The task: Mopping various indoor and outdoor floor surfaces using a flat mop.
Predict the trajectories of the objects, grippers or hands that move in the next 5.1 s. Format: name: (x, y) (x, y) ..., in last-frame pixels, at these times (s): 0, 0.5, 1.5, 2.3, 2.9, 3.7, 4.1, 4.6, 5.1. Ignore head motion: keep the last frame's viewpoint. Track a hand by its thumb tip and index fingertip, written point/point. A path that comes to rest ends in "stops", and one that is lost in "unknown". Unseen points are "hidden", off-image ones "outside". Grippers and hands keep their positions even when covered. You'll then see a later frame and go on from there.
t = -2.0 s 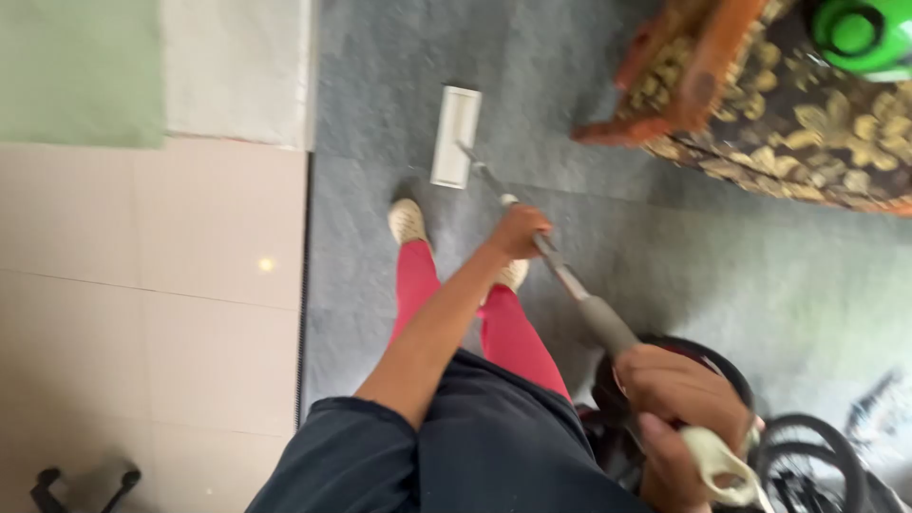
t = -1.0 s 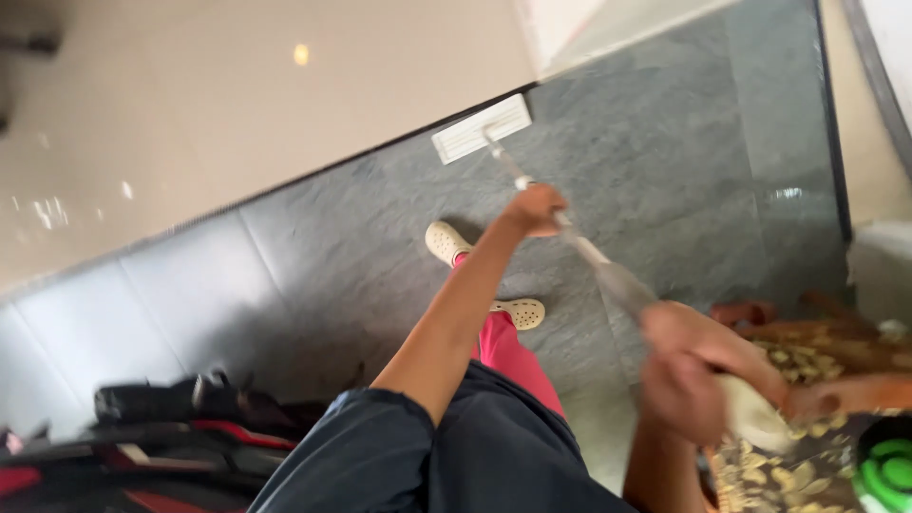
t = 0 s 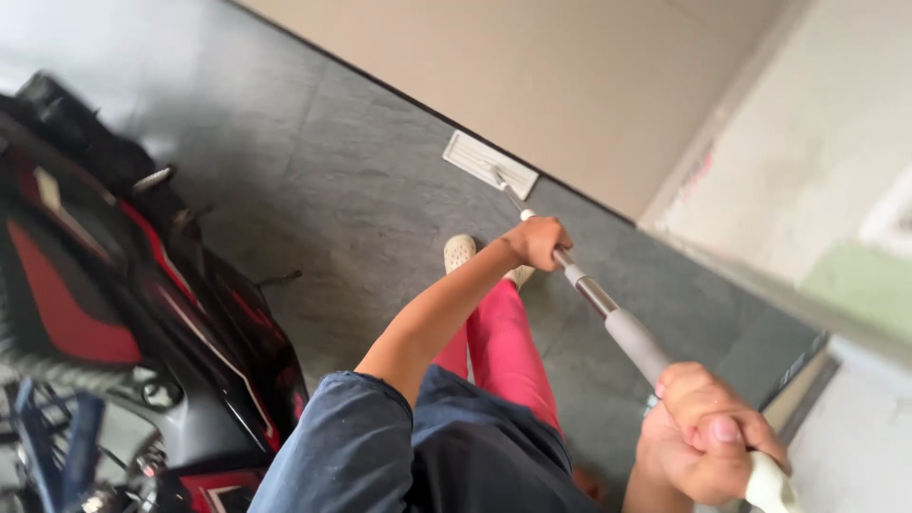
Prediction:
flat mop with white head and metal pole: (560, 256) (406, 189) (130, 21) outside outside outside outside outside outside
left hand: (558, 262)/(550, 257) (446, 179)/(424, 180) (247, 37)/(246, 49) outside outside outside outside outside outside
right hand: (712, 428)/(693, 437) (439, 283)/(456, 293) outside/(25, 17) outside outside outside outside outside outside

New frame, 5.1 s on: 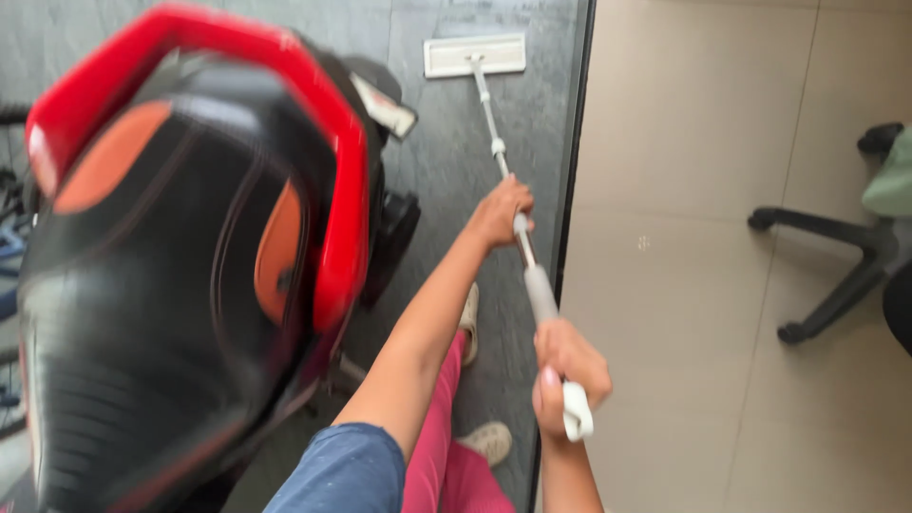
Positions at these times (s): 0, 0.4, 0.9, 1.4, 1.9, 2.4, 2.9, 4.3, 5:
flat mop with white head and metal pole: (520, 225) (497, 473) (466, 272) (481, 70) (486, 336) outside outside outside outside
left hand: (529, 225)/(519, 217) (514, 422)/(499, 421) (483, 267)/(472, 263) (488, 90)/(487, 62) (503, 307)/(491, 300) outside (415, 470)/(405, 470) outside outside
right hand: (545, 368)/(555, 376) outside (471, 443)/(486, 449) (486, 124)/(493, 138) outside outside outside outside outside

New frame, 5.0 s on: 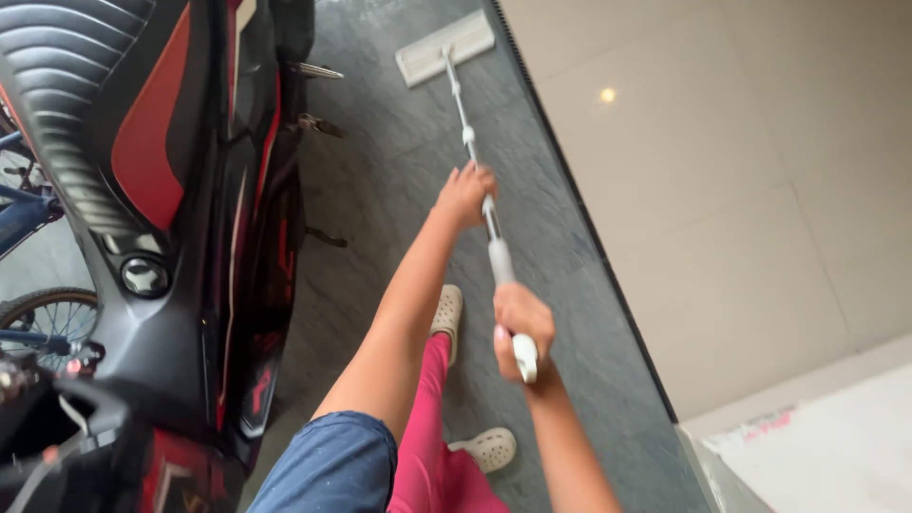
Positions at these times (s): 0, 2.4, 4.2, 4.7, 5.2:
flat mop with white head and metal pole: (487, 204) outside outside outside outside
left hand: (485, 222)/(491, 198) outside outside outside outside
right hand: (501, 327)/(509, 330) outside outside unknown

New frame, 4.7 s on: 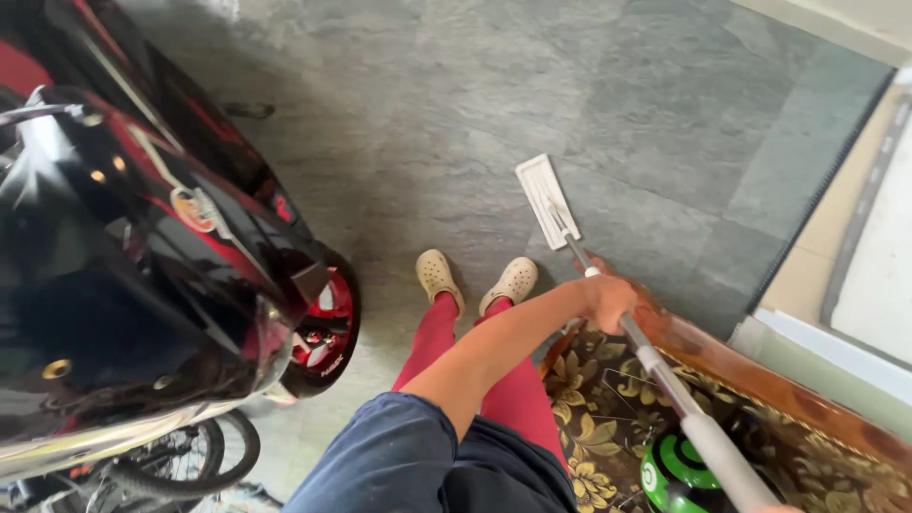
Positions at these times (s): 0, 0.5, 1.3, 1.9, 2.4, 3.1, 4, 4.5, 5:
flat mop with white head and metal pole: (631, 328) (487, 238) (354, 332) (502, 455) (425, 503) outside outside outside outside
left hand: (620, 330)/(612, 320) (492, 241)/(488, 232) (387, 285)/(375, 287) (529, 399)/(517, 394) (458, 457)/(460, 447) (380, 496)/(371, 494) outside outside outside

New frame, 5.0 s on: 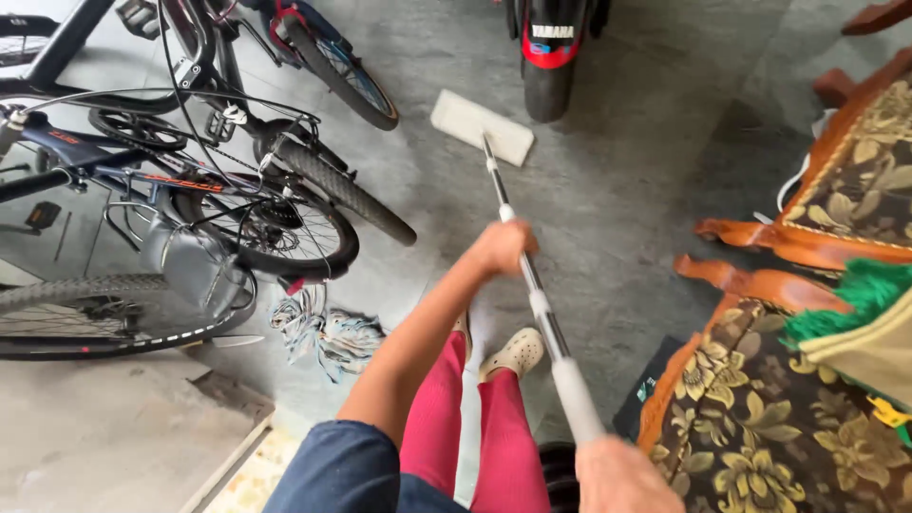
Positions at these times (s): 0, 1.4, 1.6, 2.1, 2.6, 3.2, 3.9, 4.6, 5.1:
flat mop with white head and metal pole: (529, 271) (476, 222) (441, 113) outside (449, 141) (427, 75) outside (521, 287) (447, 355)
left hand: (525, 265)/(519, 255) (482, 233)/(476, 222) (443, 126)/(447, 115) outside (452, 166)/(450, 148) (446, 65)/(439, 84) (381, 3)/outside (522, 276)/(525, 265) (446, 334)/(446, 326)
right hand: (627, 512)/outside (507, 370)/(508, 376) (472, 212)/(472, 223) (364, 9)/(371, 17) (490, 244)/(509, 240) (459, 166)/(478, 193) outside (554, 489)/(551, 486) outside

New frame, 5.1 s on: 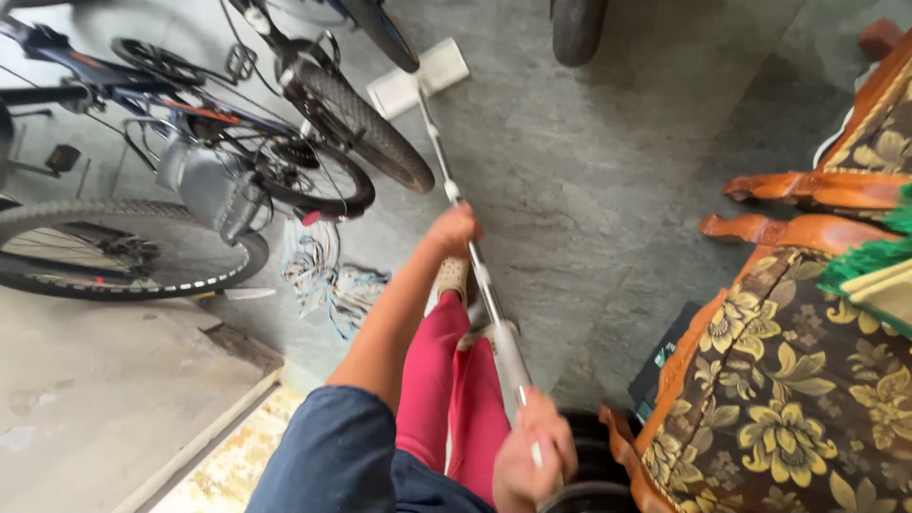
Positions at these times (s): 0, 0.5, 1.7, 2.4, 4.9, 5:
flat mop with white head and metal pole: (476, 259) (574, 280) (591, 388) (528, 394) (340, 463) (300, 473)
left hand: (471, 258)/(471, 250) (565, 270)/(554, 263) (584, 382)/(588, 370) (518, 343)/(514, 331) (379, 429)/(369, 420) (359, 423)/(348, 416)
right hand: (549, 451)/(537, 445) (684, 508)/outside unknown

